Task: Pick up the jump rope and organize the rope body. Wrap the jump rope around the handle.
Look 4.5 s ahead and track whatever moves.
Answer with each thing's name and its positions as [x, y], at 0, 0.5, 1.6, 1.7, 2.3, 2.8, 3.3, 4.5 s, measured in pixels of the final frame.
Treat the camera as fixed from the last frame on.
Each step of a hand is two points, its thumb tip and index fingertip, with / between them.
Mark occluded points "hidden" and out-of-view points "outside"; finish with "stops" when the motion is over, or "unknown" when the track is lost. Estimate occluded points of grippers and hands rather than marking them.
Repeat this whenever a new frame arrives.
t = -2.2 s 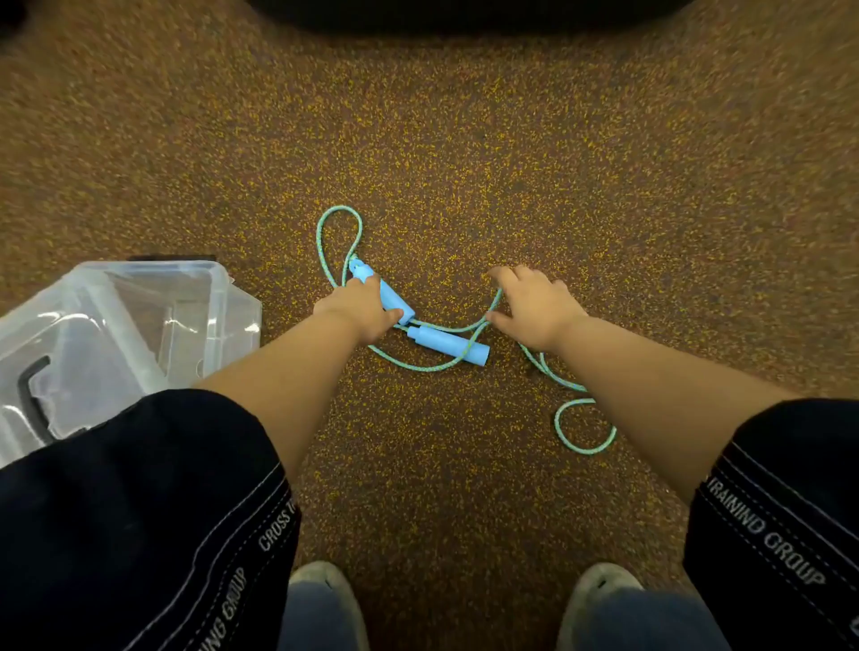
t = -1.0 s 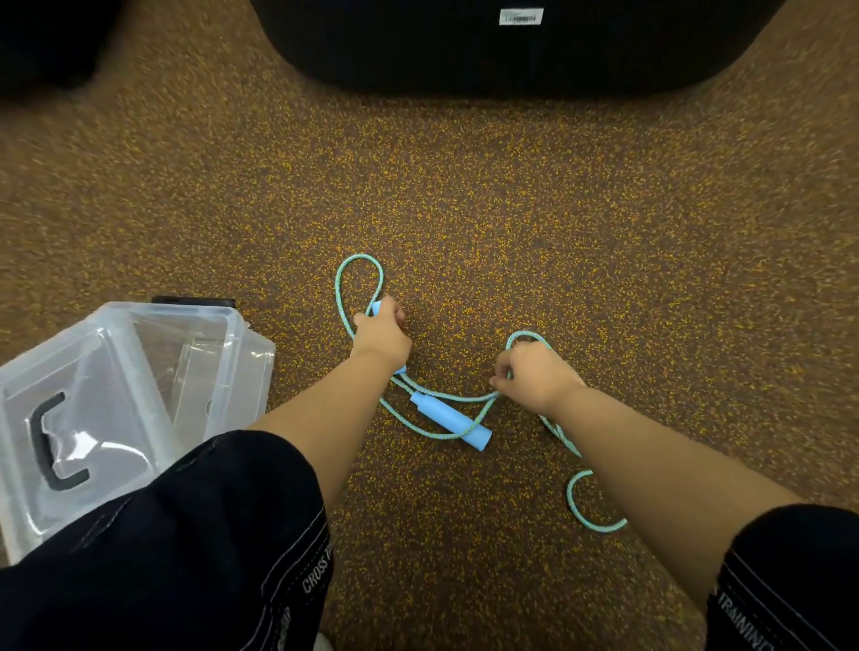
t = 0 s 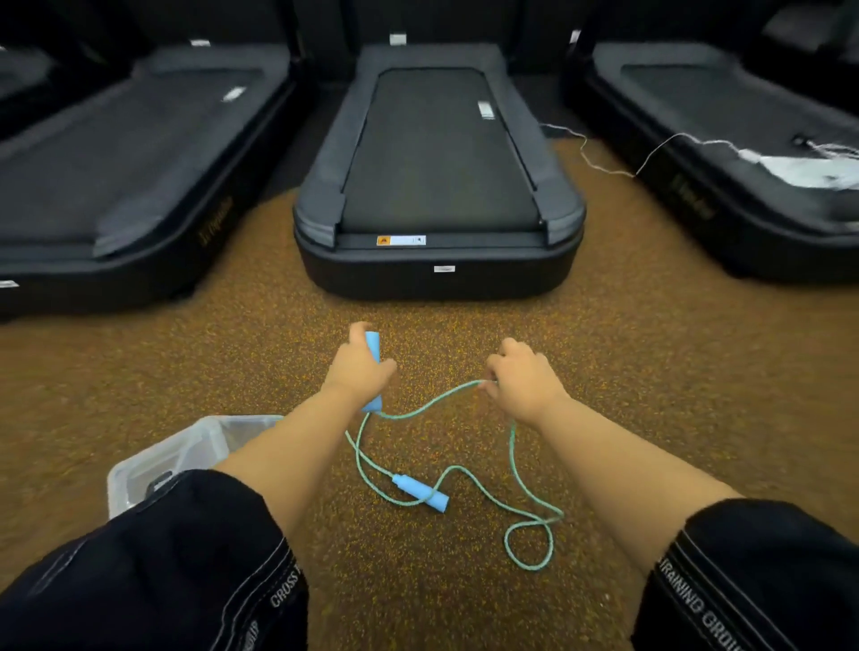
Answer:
green jump rope with blue handles: [436, 403] [418, 360] [324, 303] [351, 287] outside hidden outside [214, 165]
left hand: [388, 363]/[365, 327] [343, 310]/[298, 276] outside/[373, 54] outside/[377, 54] [154, 61]/[181, 135] outside unknown
right hand: [479, 378]/[490, 370] [498, 287]/[521, 289] outside outside outside outside [632, 127]/[661, 204] [724, 210]/[855, 292]

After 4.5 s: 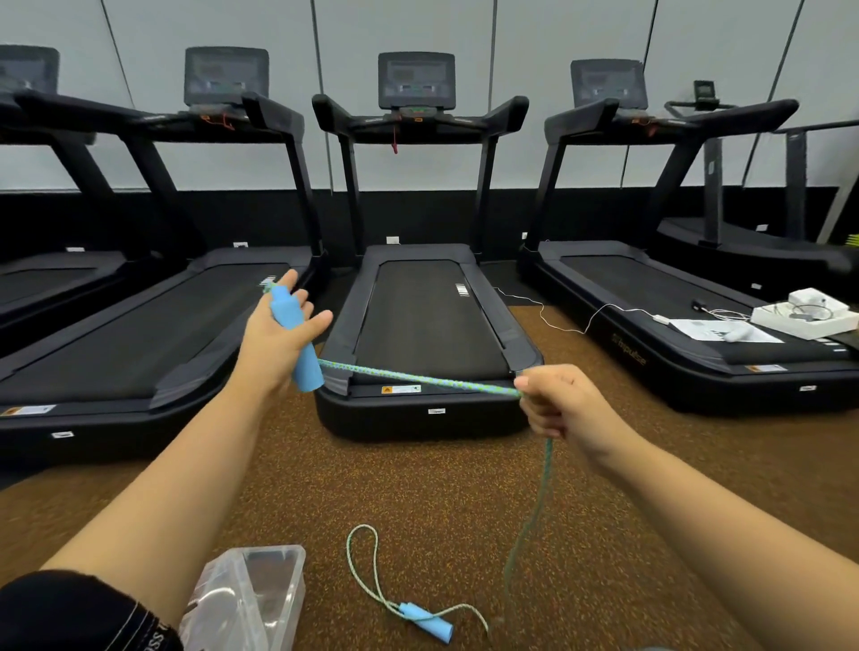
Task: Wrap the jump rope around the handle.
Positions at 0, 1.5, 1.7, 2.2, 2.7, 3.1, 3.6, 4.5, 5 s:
green jump rope with blue handles: [396, 376] [405, 348] [401, 361] [386, 377] [393, 392] [407, 407] [398, 404] [385, 359] [382, 404]
left hand: [331, 321]/[298, 278] [363, 247]/[421, 230] [353, 252]/[398, 237] [339, 257]/[361, 243] [398, 323]/[406, 303] [436, 367]/[460, 375] [403, 336]/[451, 369] [367, 267]/[407, 267] [417, 353]/[437, 347]
right hand: [513, 381]/[550, 400] [431, 362]/[449, 392] [423, 397]/[444, 433] [425, 460]/[452, 487] [421, 429]/[487, 406] [432, 341]/[496, 311] [407, 331]/[457, 354] [416, 438]/[449, 491] [430, 432]/[476, 443]

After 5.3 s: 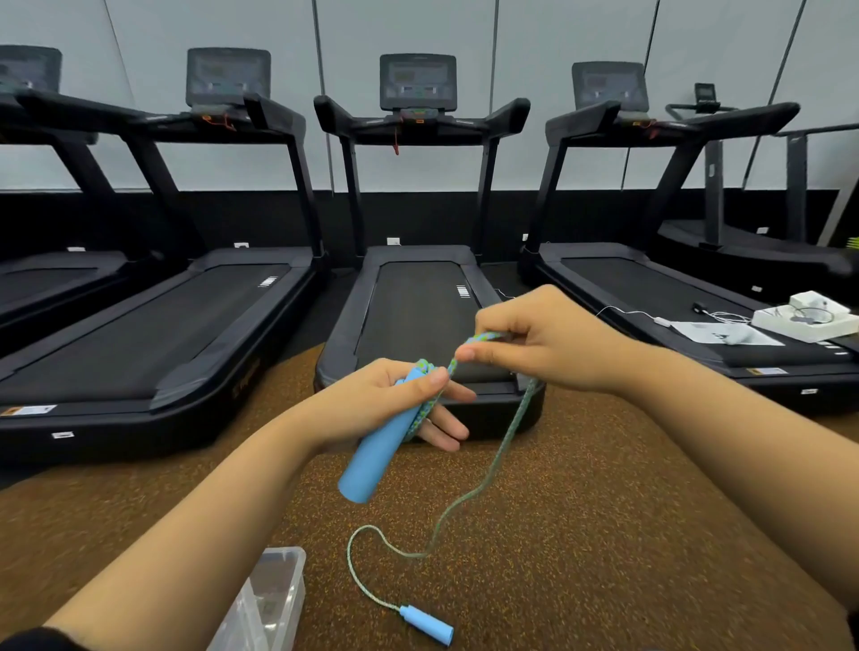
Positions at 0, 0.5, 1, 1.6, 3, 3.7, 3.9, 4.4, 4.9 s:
green jump rope with blue handles: [413, 416] [407, 387] [379, 328] [370, 351] [443, 467] [435, 373] [419, 357] [376, 365] [411, 404]
left hand: [454, 373]/[474, 397] [404, 301]/[486, 342] [329, 231]/[430, 236] [336, 264]/[387, 274] [463, 455]/[540, 457] [431, 317]/[489, 292] [407, 303]/[468, 283] [410, 339]/[434, 315] [456, 437]/[394, 441]
right hand: [454, 351]/[499, 360] [441, 322]/[475, 366] [424, 416]/[467, 453] [409, 504]/[459, 522] [441, 348]/[510, 369] [415, 441]/[456, 480] [417, 461]/[457, 500] [428, 469]/[455, 510] [450, 435]/[491, 400]

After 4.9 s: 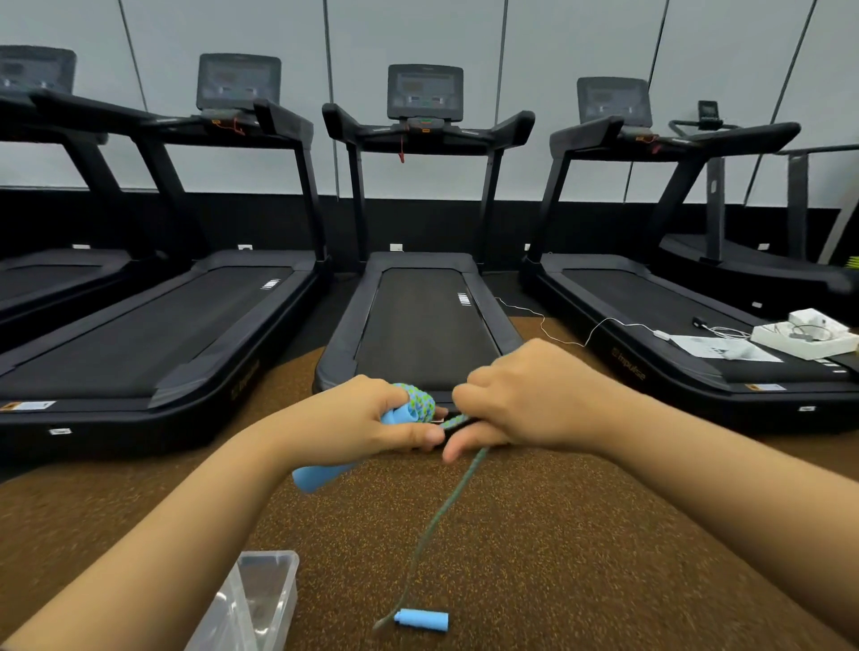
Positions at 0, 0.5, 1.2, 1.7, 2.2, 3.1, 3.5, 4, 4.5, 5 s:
green jump rope with blue handles: [409, 409] [420, 408] [415, 357] [397, 348] [398, 388] [419, 386] [402, 361] [396, 340] [394, 390] [412, 453]
left hand: [453, 443]/[391, 445] [443, 369]/[491, 419] [380, 277]/[469, 278] [362, 271]/[435, 277] [441, 358]/[453, 355] [411, 301]/[512, 332] [373, 290]/[465, 292] [331, 289]/[408, 268] [430, 362]/[432, 378] [421, 522]/[405, 478]
right hand: [446, 440]/[488, 408] [432, 294]/[474, 360] [420, 384]/[439, 430] [411, 444]/[432, 510] [422, 425]/[464, 481] [447, 313]/[467, 363] [426, 358]/[468, 396] unknown

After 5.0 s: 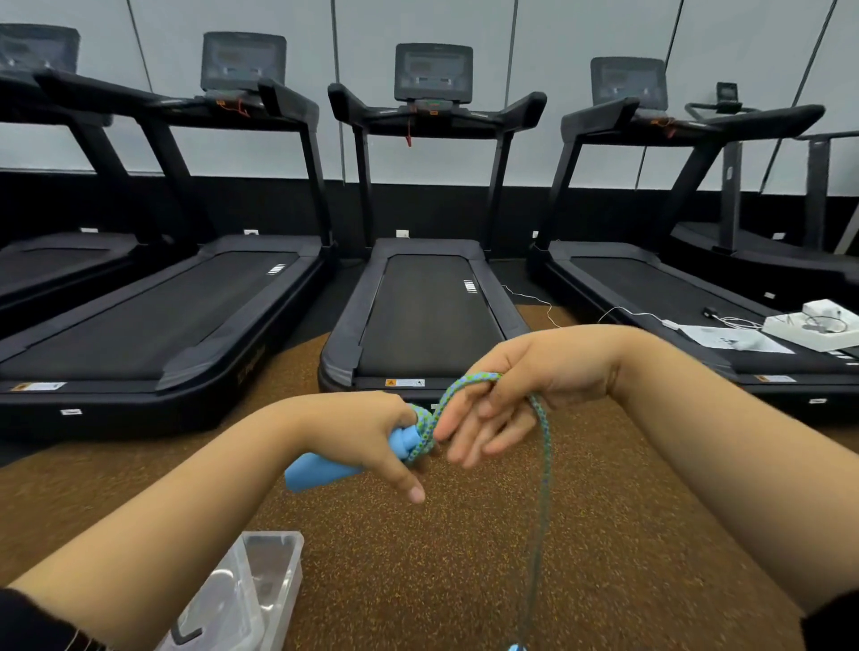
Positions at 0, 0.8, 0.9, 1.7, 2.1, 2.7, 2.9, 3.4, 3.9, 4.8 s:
green jump rope with blue handles: [416, 438] [425, 339] [414, 323] [399, 369] [412, 381] [434, 371] [430, 354] [424, 327] [417, 298] [438, 394]
left hand: [425, 507]/[409, 463] [425, 284]/[491, 278] [406, 261]/[473, 257] [395, 402]/[442, 351] [427, 427]/[401, 411] [434, 337]/[426, 368] [412, 284]/[421, 324] [391, 251]/[399, 278] [409, 238]/[422, 244] [430, 392]/[469, 376]
right hand: [486, 413]/[447, 435] [440, 401]/[402, 392] [441, 424]/[395, 403] [439, 433]/[430, 437] [455, 412]/[468, 414] [458, 299]/[489, 342] [455, 304]/[472, 358] [463, 339]/[452, 391] [464, 374]/[455, 432] [440, 280]/[491, 324]

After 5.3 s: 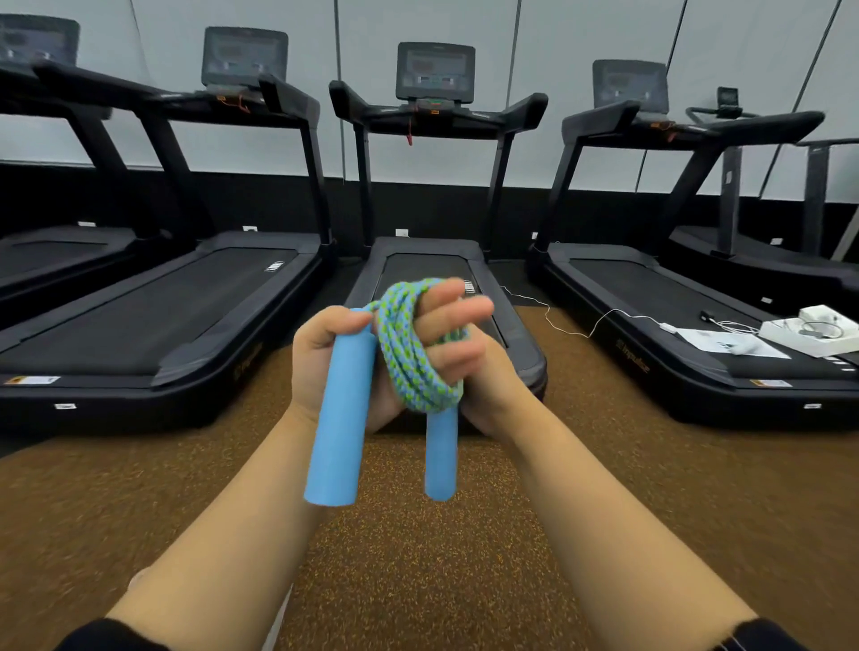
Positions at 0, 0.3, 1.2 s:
green jump rope with blue handles: [405, 365] [399, 343] [390, 363]
left hand: [415, 319]/[481, 306] [387, 298]/[455, 279] [386, 313]/[416, 283]
right hand: [422, 336]/[414, 332] [420, 349]/[419, 387] [409, 396]/[383, 406]

